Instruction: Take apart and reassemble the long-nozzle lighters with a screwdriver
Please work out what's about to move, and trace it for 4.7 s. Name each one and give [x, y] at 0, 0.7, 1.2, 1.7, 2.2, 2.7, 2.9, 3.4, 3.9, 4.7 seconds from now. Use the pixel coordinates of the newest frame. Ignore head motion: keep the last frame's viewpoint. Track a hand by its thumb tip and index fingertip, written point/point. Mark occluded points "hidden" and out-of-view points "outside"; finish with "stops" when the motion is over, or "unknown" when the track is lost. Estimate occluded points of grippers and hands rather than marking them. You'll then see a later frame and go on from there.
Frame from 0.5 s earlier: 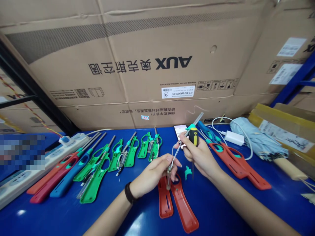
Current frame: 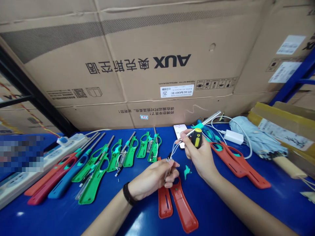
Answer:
black and yellow screwdriver: [197, 143] [201, 143] [197, 143] [195, 145] [200, 138] [180, 168] [186, 164] [185, 166] [189, 167] [184, 179]
red lighter casing half with inner slots: [164, 198] [164, 198] [164, 198] [164, 198] [164, 198] [164, 198] [164, 198] [168, 169] [169, 179] [151, 186]
red lighter casing cover half: [182, 206] [182, 206] [182, 206] [182, 206] [182, 206] [182, 206] [182, 206] [179, 192] [171, 191] [150, 198]
metal lighter nozzle with green collar and wires: [199, 127] [206, 127] [201, 127] [196, 128] [199, 123] [172, 160] [168, 161] [175, 157] [177, 156] [174, 166]
clear lighter fuel tank: [167, 172] [165, 175] [160, 170] [162, 170] [159, 178] [168, 198] [168, 198] hidden hidden hidden
left hand: [177, 160]/[179, 168] [170, 154]/[184, 180] [169, 153]/[170, 168] [174, 158]/[170, 167] [169, 154]/[176, 164] [160, 153]/[166, 156] [161, 190]/[158, 170] [190, 199]/[172, 167] [181, 199]/[170, 166] [155, 217]/[163, 176]
right hand: [183, 134]/[184, 134] [185, 134]/[189, 136] [183, 135]/[184, 137] [179, 137]/[182, 138] [184, 132]/[185, 133] [172, 177]/[175, 177] [177, 170]/[180, 167] [180, 169]/[178, 164] [180, 171]/[181, 167] [182, 186]/[179, 181]

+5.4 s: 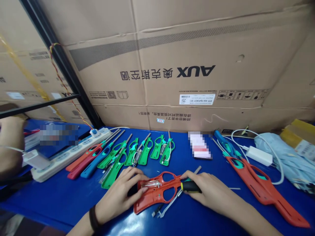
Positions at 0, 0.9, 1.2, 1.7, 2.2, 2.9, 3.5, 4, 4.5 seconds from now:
black and yellow screwdriver: [194, 187] [213, 205] [211, 201] [223, 194] [234, 187] [235, 178] [211, 176] [207, 177] [207, 177]
red lighter casing half with inner slots: [158, 183] [181, 170] stops
red lighter casing cover half: [155, 196] [164, 197] [164, 197] [168, 197] [169, 190] [172, 179] stops
metal lighter nozzle with green collar and wires: [188, 181] [198, 219] [201, 213] [210, 207] [207, 201] [211, 193] [209, 190] [202, 189] [195, 187]
clear lighter fuel tank: [151, 184] [168, 175] [148, 222] [153, 206] hidden hidden hidden hidden hidden
small green plastic trigger: [201, 181] [201, 181] [201, 181] [201, 181] [228, 190] [224, 176] [195, 170] [190, 174] [190, 174]
left hand: [145, 187]/[149, 182] [163, 181]/[164, 178] [139, 225]/[143, 221] [151, 224]/[155, 206] [172, 216]/[174, 217] [179, 209]/[182, 210] [179, 187]/[188, 183] [180, 179]/[183, 175] [178, 181]/[185, 178]
right hand: [189, 191]/[182, 180] [216, 213]/[209, 212] [212, 210]/[204, 202] unknown

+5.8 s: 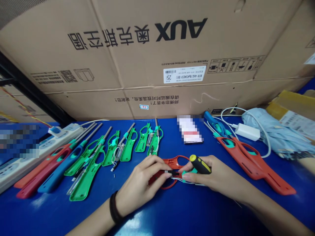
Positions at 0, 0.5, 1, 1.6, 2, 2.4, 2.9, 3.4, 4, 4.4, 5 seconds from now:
black and yellow screwdriver: [203, 167] [201, 169] [205, 160] [198, 170] [205, 165] [201, 166] stops
metal lighter nozzle with green collar and wires: [198, 184] [196, 186] [198, 188] [203, 194] [208, 188] [204, 190] [202, 189] [201, 188] stops
small green plastic trigger: [188, 175] [183, 178] [186, 164] [177, 173] [187, 177] [182, 178] [182, 178] [183, 178] stops
left hand: [168, 175]/[173, 172] [172, 176]/[170, 180] [173, 178]/[172, 181] [176, 181]/[176, 183] [173, 174]/[174, 175] [174, 176]/[174, 178] [172, 178]/[179, 172] [171, 181]/[179, 176] [170, 182]/[179, 175] [169, 179]/[176, 175] [170, 179]/[178, 174]
right hand: [182, 177]/[183, 175] [180, 173]/[177, 173] [182, 158]/[180, 161] [181, 174]/[184, 174] [188, 179]/[190, 177] [184, 180]/[185, 176] [181, 177]/[181, 175] [182, 176]/[181, 177] [183, 177]/[182, 176] [185, 176]/[183, 174] [183, 177]/[180, 176]

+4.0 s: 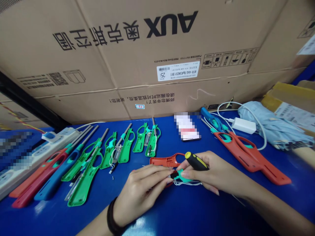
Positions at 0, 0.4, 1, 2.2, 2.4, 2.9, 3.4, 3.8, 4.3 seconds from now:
black and yellow screwdriver: [199, 163] [200, 162] [199, 163] [200, 167] [198, 169] [197, 167] [186, 148] [178, 153] [175, 153]
red lighter casing half with inner slots: [168, 161] [168, 161] [168, 161] [168, 161] [168, 161] [168, 161] [169, 168] [164, 170] [163, 170]
red lighter casing cover half: [167, 183] [167, 183] [167, 183] [167, 183] [167, 183] [167, 183] [160, 183] [164, 187] [164, 187]
metal lighter nozzle with green collar and wires: [199, 184] [200, 183] [199, 184] [195, 186] [193, 186] [197, 186] [214, 170] [213, 169] [210, 169]
small green plastic trigger: [183, 176] [184, 175] [184, 176] [183, 179] [183, 182] [185, 181] [179, 163] [176, 169] [174, 168]
left hand: [169, 180]/[177, 173] [167, 178]/[174, 174] [168, 178]/[176, 173] [166, 179]/[174, 173] [169, 183]/[178, 176] [169, 188]/[172, 161] [163, 179]/[165, 174] [157, 177]/[158, 181] [157, 180]/[161, 179]
right hand: [181, 175]/[180, 174] [183, 174]/[181, 172] [181, 175]/[179, 174] [180, 180]/[178, 176] [179, 179]/[178, 179] [181, 176]/[182, 177] [177, 159]/[177, 161] [173, 168]/[174, 166] [170, 166]/[171, 165]

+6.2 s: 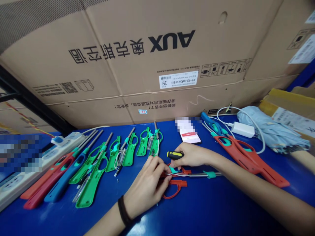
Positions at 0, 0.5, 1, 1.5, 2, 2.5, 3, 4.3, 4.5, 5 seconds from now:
metal lighter nozzle with green collar and wires: [210, 175] [210, 179] [210, 181] [211, 182] [212, 182] [212, 183] [212, 182] [214, 187] [214, 190] [213, 190]
left hand: [169, 176]/[170, 176] [167, 176]/[167, 178] [167, 176]/[168, 181] [166, 179]/[168, 179] [166, 178]/[169, 179] [165, 176]/[167, 178] [165, 177]/[167, 179] [166, 178]/[168, 179] [167, 179]/[169, 180] [167, 180]/[169, 183]
right hand: [173, 167]/[175, 168] [170, 167]/[175, 169] [170, 168]/[177, 170] [173, 170]/[179, 171] [175, 176]/[184, 169] [173, 174]/[183, 167] [174, 171]/[171, 168] [174, 173]/[171, 170] [174, 174]/[171, 170] [174, 174]/[171, 168]

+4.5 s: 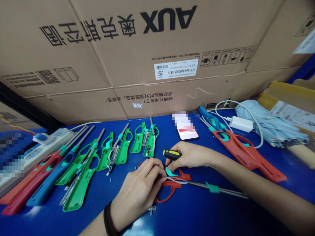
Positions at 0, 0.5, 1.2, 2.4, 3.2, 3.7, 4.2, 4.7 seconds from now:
black and yellow screwdriver: [174, 154] [173, 155] [172, 155] [188, 170] [190, 175] [188, 175] [188, 167] [185, 172]
red lighter casing half with inner slots: [167, 174] [167, 173] [169, 175] [163, 170] [162, 170] [161, 170] [161, 167] [159, 171]
metal lighter nozzle with green collar and wires: [213, 188] [211, 188] [210, 187] [180, 178] [173, 178] [172, 177] [179, 176] [168, 173]
small green plastic trigger: [170, 172] [169, 172] [167, 171] [168, 170] [167, 168] [167, 168] [168, 168] [165, 167]
left hand: [163, 177]/[165, 178] [163, 179]/[165, 181] [161, 178]/[170, 175] [161, 179]/[166, 177] [161, 177]/[165, 177] [161, 178]/[165, 177] [161, 178]/[168, 166] [161, 177]/[163, 165]
right hand: [170, 172]/[167, 168] [170, 172]/[168, 165] [168, 173]/[166, 164] [183, 175]/[179, 176] [185, 175]/[178, 177] [185, 175]/[177, 177] [181, 170]/[175, 168] [181, 172]/[166, 169]

